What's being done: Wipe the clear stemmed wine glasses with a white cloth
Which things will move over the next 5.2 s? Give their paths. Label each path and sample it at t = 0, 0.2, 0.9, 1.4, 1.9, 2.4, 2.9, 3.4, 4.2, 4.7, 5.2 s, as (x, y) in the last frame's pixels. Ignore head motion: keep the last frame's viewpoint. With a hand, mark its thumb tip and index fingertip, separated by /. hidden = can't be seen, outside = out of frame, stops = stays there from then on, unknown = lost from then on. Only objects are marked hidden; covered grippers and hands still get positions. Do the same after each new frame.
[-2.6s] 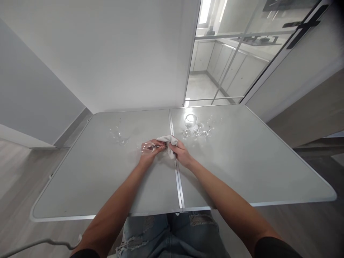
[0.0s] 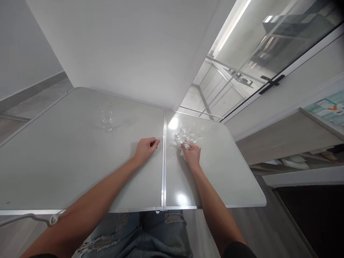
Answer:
white cloth: (185, 149) (185, 149) (193, 164) (181, 172) (161, 153) (163, 140) (159, 149) (162, 147) (160, 149) (159, 155) (164, 151)
clear stemmed wine glass: (108, 120) (108, 120) (106, 126) (113, 125) (133, 133) (146, 143) (145, 148) (145, 145) (147, 148) (147, 156) (151, 150)
left hand: (159, 141)/(157, 148) (158, 141)/(156, 148) (91, 127)/(96, 126) (116, 126)/(105, 122) (137, 137)/(132, 129) (148, 149)/(148, 139) (149, 153)/(149, 143) (148, 149)/(149, 141) (150, 154)/(150, 144) (152, 155)/(146, 161) (153, 156)/(152, 146)
right hand: (183, 144)/(184, 149) (183, 144)/(183, 149) (191, 161)/(193, 159) (190, 174)/(187, 170) (172, 147)/(170, 146) (163, 142)/(165, 145) (165, 154)/(166, 151) (167, 150)/(168, 146) (167, 152)/(169, 148) (166, 161)/(167, 158) (168, 151)/(168, 146)

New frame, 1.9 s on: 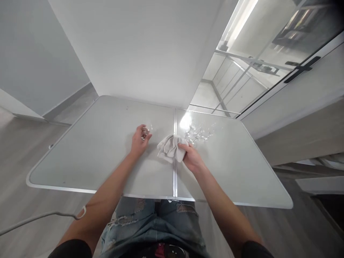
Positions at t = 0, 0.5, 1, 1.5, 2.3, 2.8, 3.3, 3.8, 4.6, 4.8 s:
white cloth: (171, 148) (172, 136) (169, 144) (172, 142) (170, 144) (169, 149) (174, 146) (172, 144) (175, 146) (181, 143)
clear stemmed wine glass: (147, 131) (158, 140) (158, 145) (157, 142) (159, 144) (159, 152) (163, 147) (162, 148) (166, 148) (168, 148)
left hand: (150, 134)/(146, 127) (160, 144)/(160, 136) (161, 148)/(161, 139) (160, 145)/(160, 137) (162, 149)/(162, 141) (163, 149)/(159, 155) (164, 151)/(164, 142) (166, 148)/(163, 149) (168, 149)/(167, 152) (168, 148)/(169, 148)
right hand: (181, 142)/(179, 142) (173, 138)/(175, 141) (175, 149)/(176, 146) (177, 146)/(178, 141) (177, 147)/(178, 143) (176, 155)/(177, 152) (178, 146)/(178, 142) (178, 150)/(180, 147) (179, 150)/(182, 149) (185, 142)/(188, 142)

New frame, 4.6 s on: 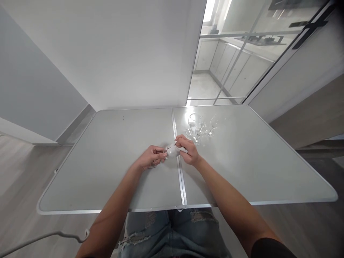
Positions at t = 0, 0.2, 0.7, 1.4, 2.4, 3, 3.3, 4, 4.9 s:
white cloth: (174, 150) (180, 145) (167, 140) (166, 147) (164, 148) (172, 141) (166, 145) (177, 143) (160, 145)
clear stemmed wine glass: (168, 152) (170, 151) (169, 149) (163, 152) (162, 150) (166, 146) (163, 151) (168, 147) (156, 144)
left hand: (166, 155)/(168, 157) (167, 154)/(169, 152) (166, 155)/(167, 150) (165, 157)/(161, 157) (162, 155)/(159, 158) (163, 148)/(164, 152) (164, 149)/(162, 156) (165, 150)/(168, 152) (159, 145)/(155, 136)
right hand: (180, 153)/(182, 151) (184, 144)/(187, 143) (177, 139)/(174, 138) (166, 148)/(163, 148) (162, 151)/(157, 148) (176, 143)/(170, 133) (164, 151)/(157, 142) (185, 134)/(172, 132) (163, 148)/(162, 140)

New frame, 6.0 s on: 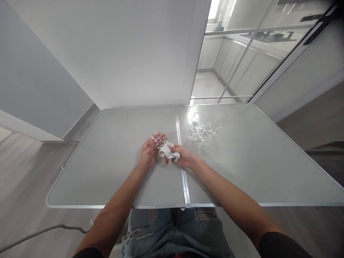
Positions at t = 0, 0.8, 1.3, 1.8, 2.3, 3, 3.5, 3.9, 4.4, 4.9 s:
white cloth: (168, 152) (174, 147) (170, 147) (175, 149) (175, 143) (175, 143) (165, 152) (167, 147) (175, 159) (172, 154)
clear stemmed wine glass: (159, 141) (160, 140) (153, 140) (160, 141) (151, 138) (154, 139) (153, 139) (162, 144) (164, 146) (161, 144)
left hand: (153, 141)/(159, 134) (154, 142)/(159, 134) (148, 139)/(150, 131) (154, 144)/(157, 134) (144, 138)/(147, 131) (144, 136)/(151, 132) (149, 139)/(151, 133) (163, 150)/(161, 135) (155, 146)/(161, 135) (156, 144)/(160, 134)
right hand: (165, 147)/(164, 153) (174, 140)/(172, 146) (174, 138)/(169, 141) (171, 140)/(171, 145) (178, 136)/(175, 140) (177, 137)/(174, 137) (163, 154)/(159, 150) (166, 150)/(164, 144) (167, 154)/(166, 157) (165, 150)/(165, 152)

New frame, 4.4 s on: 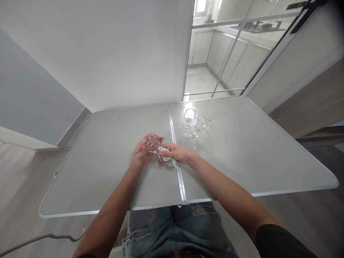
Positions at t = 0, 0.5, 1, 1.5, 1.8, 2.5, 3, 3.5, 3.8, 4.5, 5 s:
white cloth: (168, 158) (166, 153) (169, 150) (163, 149) hidden hidden hidden hidden hidden (172, 152) (171, 151)
clear stemmed wine glass: (155, 146) (153, 144) (150, 144) (154, 144) (170, 140) (210, 127) (206, 131) stops
left hand: (146, 147)/(153, 135) (148, 144)/(152, 134) (141, 144)/(145, 132) (153, 151)/(152, 135) (150, 144)/(154, 147) (163, 150)/(154, 154) (163, 149)/(153, 153) (163, 149)/(153, 153) (163, 149)/(154, 154) (166, 160)/(164, 162) (163, 162)/(163, 162)
right hand: (159, 154)/(159, 157) (157, 150)/(158, 152) (163, 148)/(163, 150) (158, 150)/(159, 152) (171, 147)/(167, 145) (210, 133)/(209, 132) (207, 133)/(205, 133) (205, 134)/(206, 133) (210, 156)/(213, 155) (153, 164)/(154, 164) (154, 163)/(154, 164)

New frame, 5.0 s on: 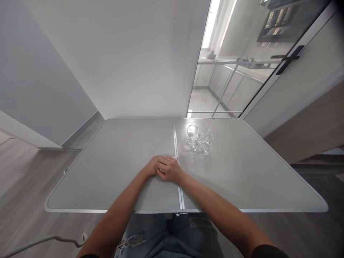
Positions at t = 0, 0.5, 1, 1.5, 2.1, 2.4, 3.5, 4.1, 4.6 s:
white cloth: (175, 159) (174, 159) (175, 159) (190, 156) (212, 153) (222, 151) (173, 149) (133, 157) (198, 165)
clear stemmed wine glass: (196, 146) (196, 146) (196, 146) (196, 146) (196, 146) (196, 146) (120, 145) (115, 149) (112, 147)
clear stemmed wine glass: (206, 147) (206, 147) (206, 147) (206, 147) (206, 147) (206, 147) (166, 150) (123, 151) (126, 146)
left hand: (166, 169)/(165, 169) (166, 169)/(167, 169) (166, 169)/(168, 169) (166, 169)/(170, 168) (173, 158)/(170, 163) (192, 151)/(189, 151) (124, 148)/(125, 149) (118, 151)/(119, 152) (153, 157)/(151, 156)
right hand: (158, 168)/(158, 169) (158, 168)/(158, 169) (158, 168)/(158, 169) (158, 168)/(158, 168) (180, 149)/(181, 154) (215, 147)/(217, 147) (166, 149)/(168, 148) (126, 152)/(128, 151) (191, 160)/(191, 161)

